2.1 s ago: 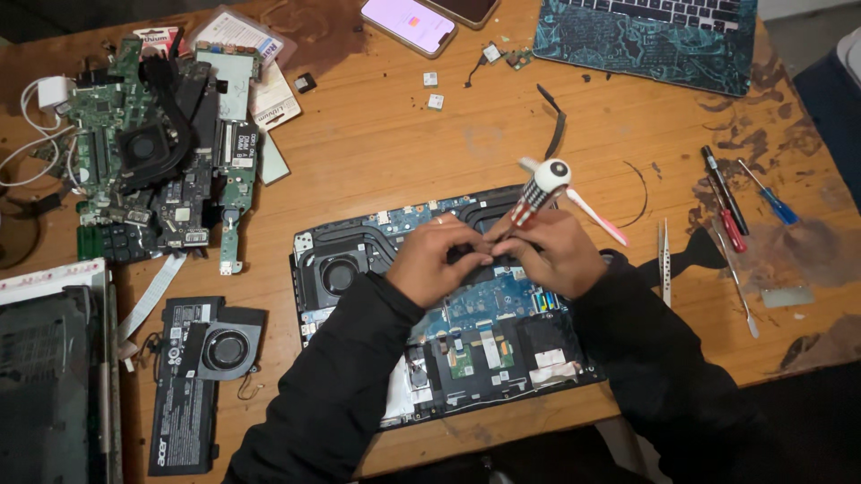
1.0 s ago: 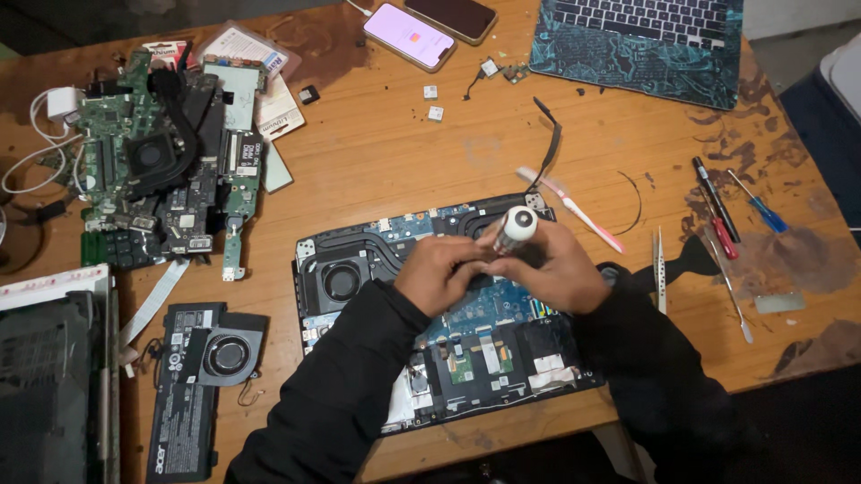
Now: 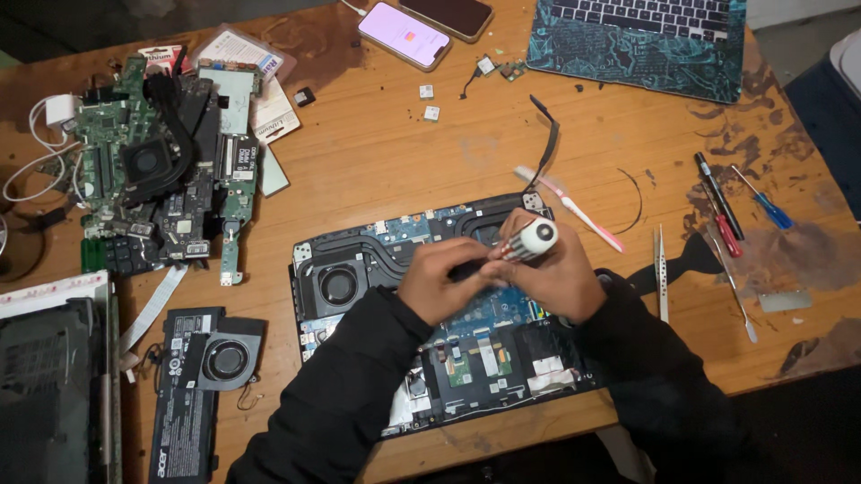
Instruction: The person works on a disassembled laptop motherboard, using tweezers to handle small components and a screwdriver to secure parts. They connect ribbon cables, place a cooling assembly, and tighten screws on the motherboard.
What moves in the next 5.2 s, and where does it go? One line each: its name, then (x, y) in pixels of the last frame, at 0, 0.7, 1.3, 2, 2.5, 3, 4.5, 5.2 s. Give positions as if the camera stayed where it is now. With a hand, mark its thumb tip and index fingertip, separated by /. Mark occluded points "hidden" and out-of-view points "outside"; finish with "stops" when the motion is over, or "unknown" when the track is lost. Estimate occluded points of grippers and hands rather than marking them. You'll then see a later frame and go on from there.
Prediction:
screwdriver with white-capped stars-and-stripes handle: (517, 247) (517, 256) (511, 255) (540, 190) (466, 183) (458, 192) (431, 215) (429, 221)
left hand: (490, 272)/(488, 255) (488, 268)/(489, 262) (480, 271)/(484, 265) (378, 213)/(375, 199) (425, 256)/(426, 247) (426, 254)/(427, 243) (426, 247)/(427, 242) (421, 244)/(429, 244)
right hand: (486, 273)/(504, 258) (486, 273)/(511, 267) (488, 275)/(506, 267) (498, 230)/(499, 230) (443, 220)/(442, 226) (441, 230)/(439, 230) (417, 252)/(425, 231) (426, 244)/(423, 232)

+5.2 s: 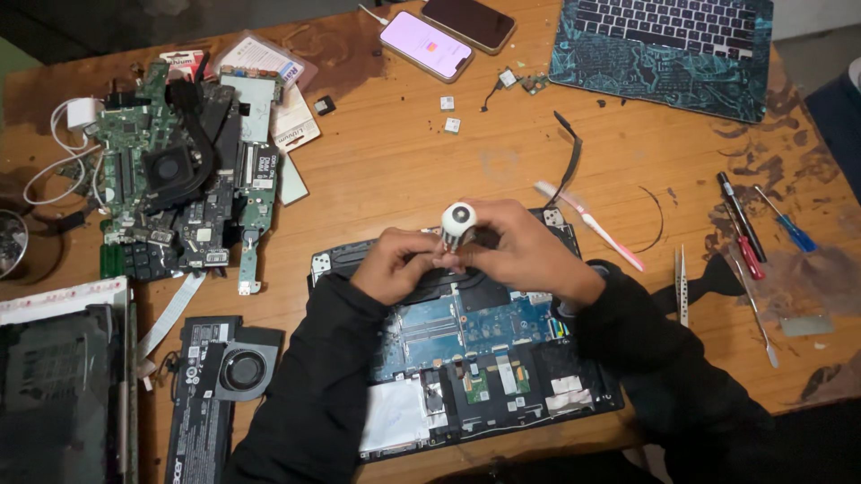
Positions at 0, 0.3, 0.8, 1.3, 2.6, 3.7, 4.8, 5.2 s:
screwdriver with white-capped stars-and-stripes handle: (452, 235) (450, 231) (448, 230) (445, 216) (389, 248) (380, 253) (381, 287) (391, 289)
left hand: (442, 257)/(451, 257) (447, 256)/(448, 250) (446, 256)/(451, 258) (432, 258)/(438, 246) (390, 296)/(386, 287) (387, 298)/(385, 286) (382, 301)/(391, 287) (378, 299)/(387, 294)
right hand: (450, 259)/(448, 247) (440, 261)/(446, 245) (440, 256)/(445, 249) (444, 249)/(440, 234) (393, 285)/(377, 277) (392, 290)/(387, 278) (376, 321)/(380, 296) (378, 328)/(379, 298)

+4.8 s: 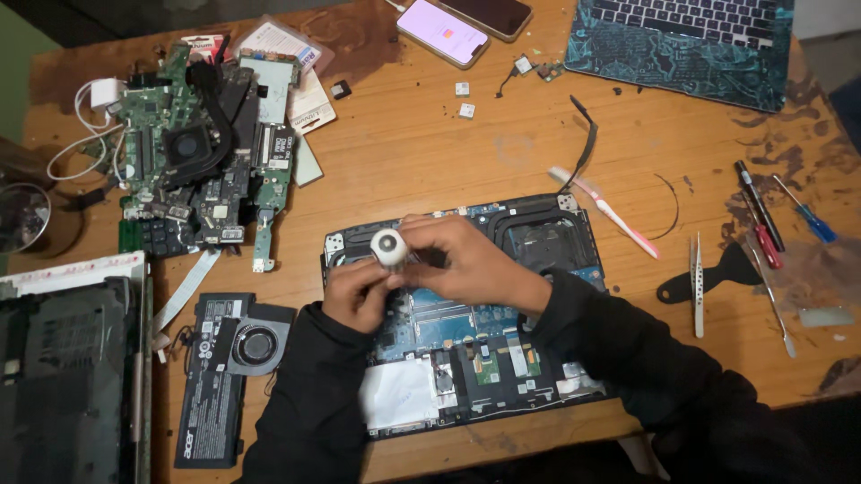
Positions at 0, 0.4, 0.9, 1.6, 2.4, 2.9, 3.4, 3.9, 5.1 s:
screwdriver with white-capped stars-and-stripes handle: (393, 258) (402, 261) (389, 259) (389, 249) (400, 239) (389, 254) (385, 238) (381, 242) (390, 248)
right hand: (388, 289)/(392, 265) (391, 295)/(392, 266) (395, 283)/(393, 263) (395, 271)/(392, 257) (390, 282)/(371, 267) (381, 287)/(386, 260) (387, 281)/(387, 252) stops

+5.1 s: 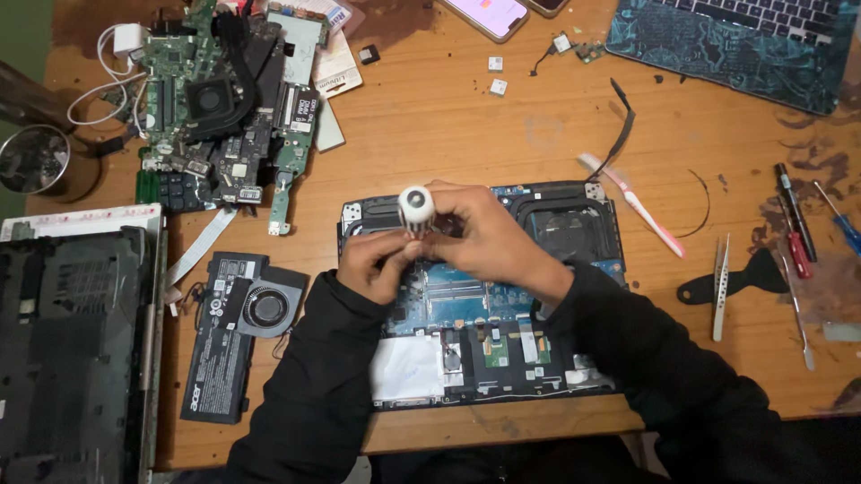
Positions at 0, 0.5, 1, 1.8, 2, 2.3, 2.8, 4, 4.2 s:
screwdriver with white-capped stars-and-stripes handle: (417, 223) (407, 231) (407, 204) (421, 177) (420, 182) (414, 182) (412, 194) (408, 214) (388, 208)
left hand: (417, 248)/(419, 238) (410, 251)/(414, 250) (414, 247)/(416, 235) (417, 225)/(419, 211) (418, 225)/(416, 208) (417, 229)/(413, 199) (414, 230)/(412, 217) (409, 234)/(410, 228) (403, 235)/(410, 223)
right hand: (410, 252)/(412, 231) (409, 254)/(429, 243) (412, 236)/(419, 225) (425, 203)/(413, 195) (425, 210)/(408, 196) (421, 216)/(399, 207) (414, 226)/(420, 213) (403, 245)/(419, 218) (404, 244)/(410, 224)

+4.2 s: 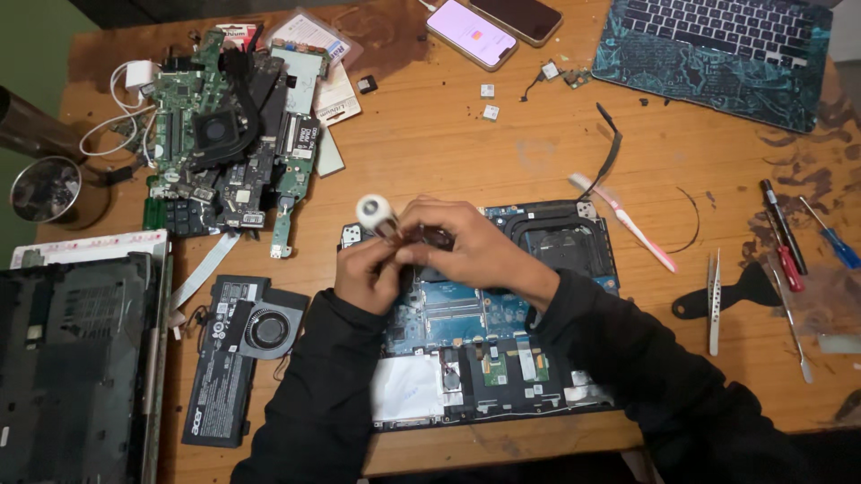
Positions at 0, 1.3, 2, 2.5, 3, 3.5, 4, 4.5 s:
screwdriver with white-capped stars-and-stripes handle: (385, 226) (488, 201) (500, 205) (478, 222) (474, 224) (468, 226) (479, 232) (480, 241)
left hand: (400, 252)/(407, 240) (482, 259)/(484, 246) (484, 262)/(484, 251) (469, 257)/(477, 242) (467, 258)/(475, 249) (469, 256)/(469, 247) (477, 255)/(472, 246) (475, 262)/(469, 255)
right hand: (401, 260)/(406, 241) (486, 237)/(486, 227) (493, 242)/(486, 236) (477, 262)/(477, 236) (475, 260)/(483, 238) (475, 264)/(479, 245) (478, 257)/(473, 236) (475, 260)/(477, 253)

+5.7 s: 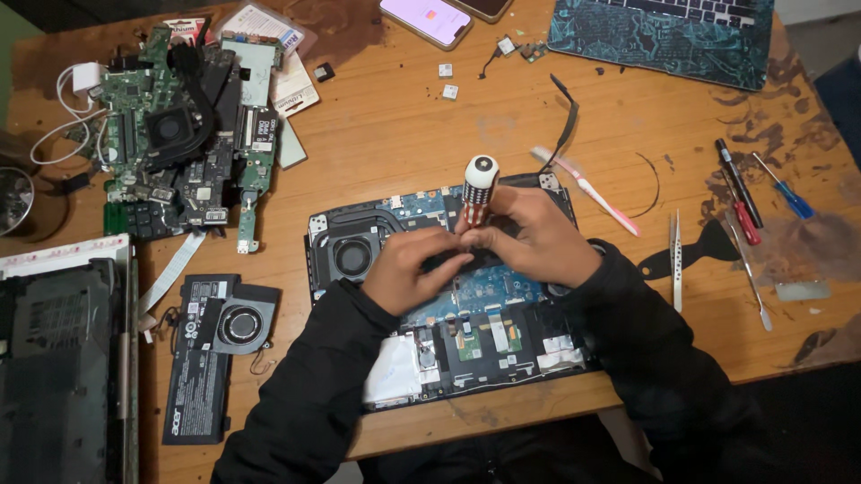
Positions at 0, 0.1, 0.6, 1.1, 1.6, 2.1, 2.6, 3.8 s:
screwdriver with white-capped stars-and-stripes handle: (475, 204) (474, 203) (482, 205) (483, 207) (476, 229) (479, 215) (479, 225) (469, 245)
right hand: (468, 239)/(466, 225) (469, 238)/(465, 225) (475, 238)/(469, 227) (479, 239)/(468, 230) (462, 259)/(469, 240) (463, 251)/(464, 233) (463, 256)/(461, 236) (458, 268)/(465, 252)

